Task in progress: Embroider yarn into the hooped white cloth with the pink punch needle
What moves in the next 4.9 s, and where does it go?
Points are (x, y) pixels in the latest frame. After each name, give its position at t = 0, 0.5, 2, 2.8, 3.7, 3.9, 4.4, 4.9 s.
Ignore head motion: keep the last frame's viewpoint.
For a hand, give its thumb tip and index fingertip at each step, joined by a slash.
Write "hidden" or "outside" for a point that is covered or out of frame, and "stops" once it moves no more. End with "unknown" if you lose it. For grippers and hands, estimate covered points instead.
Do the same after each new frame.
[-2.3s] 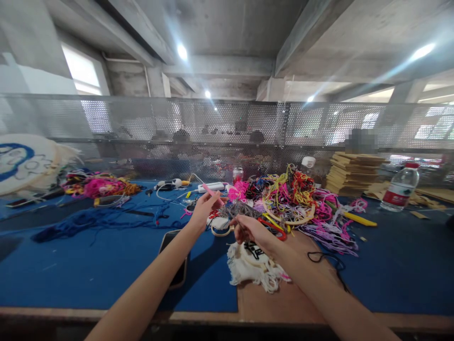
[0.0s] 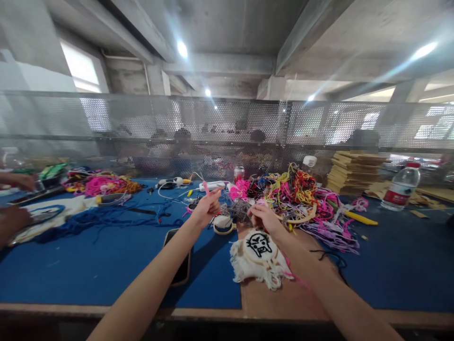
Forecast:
pink punch needle: (208, 192) (204, 193) (196, 190) (187, 189) (203, 190) (223, 196) (228, 198) (231, 199)
left hand: (221, 192)/(223, 190) (218, 189)/(216, 193) (214, 188)/(214, 189) (202, 185)/(202, 187) (216, 192)/(218, 194) (235, 204)/(236, 208) (240, 208)/(240, 213) (240, 208)/(243, 214)
right hand: (250, 209)/(250, 215) (247, 211)/(248, 218) (245, 219)/(246, 226) (247, 220)/(247, 221) (265, 205)/(263, 199) (248, 209)/(244, 204) (249, 207)/(250, 211) (253, 204)/(255, 208)

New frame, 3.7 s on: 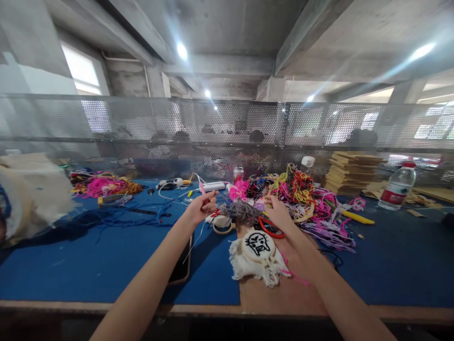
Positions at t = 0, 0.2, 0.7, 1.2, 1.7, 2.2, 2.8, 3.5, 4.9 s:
pink punch needle: (203, 191) (222, 197) (227, 199) (230, 200) (230, 199) (230, 199) (234, 202) stops
left hand: (215, 193)/(217, 195) (234, 204)/(235, 209) (239, 209)/(239, 213) (238, 209)/(241, 215) (238, 209)/(239, 215) (238, 208)/(240, 212) (244, 211)/(241, 214) (245, 213)/(242, 217) (243, 217)/(244, 220)
right hand: (263, 206)/(262, 199) (247, 209)/(242, 204) (248, 207)/(248, 211) (251, 204)/(253, 208) (250, 207)/(250, 209) (250, 206)/(251, 210) (249, 207)/(251, 211) (250, 211)/(250, 213) (248, 211)/(249, 218)

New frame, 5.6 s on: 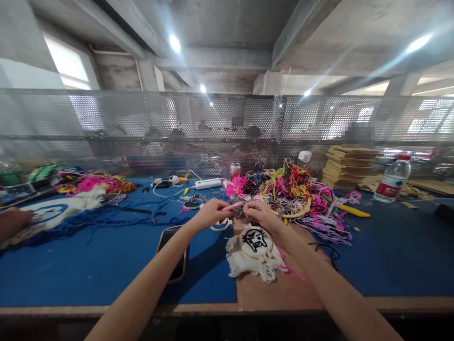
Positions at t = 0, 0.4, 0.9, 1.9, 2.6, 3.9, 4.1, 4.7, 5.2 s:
pink punch needle: (232, 207) (227, 197) (236, 206) (199, 172) (196, 187) (196, 186) (187, 188) (183, 192) (182, 190)
gray yarn tangle: (239, 208) (238, 206) (239, 203) (234, 206) (230, 208) (239, 208) (240, 209) (239, 209) (238, 206)
left hand: (236, 213)/(233, 219) (234, 206)/(236, 209) (241, 217)/(245, 219) (210, 177)/(209, 178) (207, 190)/(205, 191) (206, 189)/(203, 191) (197, 189)/(193, 190) (192, 192)/(190, 188) (191, 191)/(190, 191)
right hand: (244, 212)/(249, 217) (243, 209)/(247, 214) (240, 210)/(240, 212) (235, 205)/(232, 210) (226, 205)/(224, 203) (206, 209)/(206, 214) (199, 219)/(196, 224) (207, 224)/(210, 226) (216, 216)/(216, 223)

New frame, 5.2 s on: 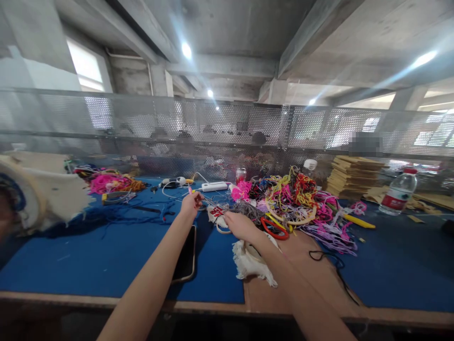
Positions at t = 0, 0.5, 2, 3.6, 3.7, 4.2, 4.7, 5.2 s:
pink punch needle: (191, 191) (200, 190) (189, 191) (189, 191) (189, 191) (190, 192) (189, 192) (194, 191)
left hand: (200, 193)/(199, 193) (208, 189)/(207, 190) (187, 179)/(194, 191) (188, 181)/(195, 191) (188, 181)/(195, 191) (190, 181)/(196, 192) (189, 182)/(196, 192) (200, 184)/(206, 195)
right hand: (224, 218)/(224, 226) (248, 212)/(247, 214) (245, 217)/(245, 220) (246, 217)/(246, 220) (246, 217)/(246, 220) (246, 225)/(246, 217) (245, 226)/(245, 218) (246, 216)/(246, 219)

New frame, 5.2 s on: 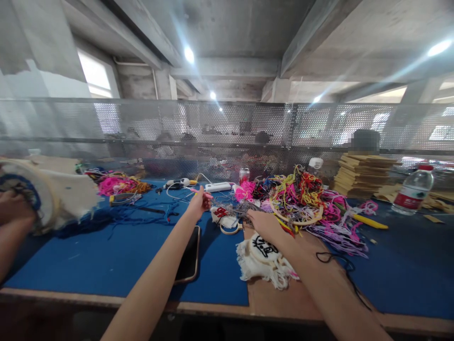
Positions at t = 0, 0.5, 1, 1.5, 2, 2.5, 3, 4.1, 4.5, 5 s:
pink punch needle: (198, 191) (208, 192) (208, 191) (207, 188) (205, 190) (205, 190) (205, 191) (179, 198) (188, 193) (209, 216)
left hand: (204, 183)/(210, 195) (215, 186)/(221, 197) (214, 185)/(222, 194) (215, 184)/(223, 194) (216, 186)/(220, 195) (217, 186)/(221, 194) (219, 189)/(222, 196) (193, 189)/(191, 193) (202, 191)/(199, 195) (228, 199)/(228, 194)

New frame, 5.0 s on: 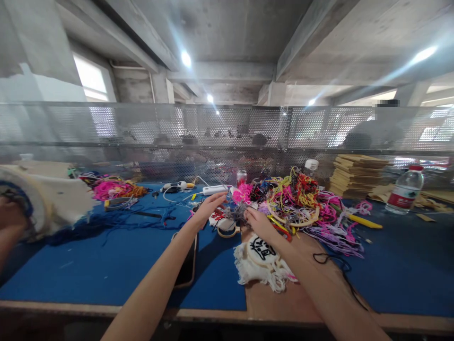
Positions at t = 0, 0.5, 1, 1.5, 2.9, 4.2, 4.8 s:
gray yarn tangle: (240, 214) (241, 213) (244, 211) (244, 212) (250, 214) stops
left hand: (225, 202)/(225, 197) (219, 192)/(220, 195) (207, 190)/(208, 194) (209, 190)/(210, 192) (205, 187)/(209, 182) (248, 225)/(247, 224) (243, 219)/(239, 223)
right hand: (248, 211)/(246, 219) (248, 213)/(247, 220) (247, 218)/(247, 224) (252, 215)/(252, 220) (269, 208)/(267, 213) (255, 202)/(243, 203) (259, 199)/(257, 207)

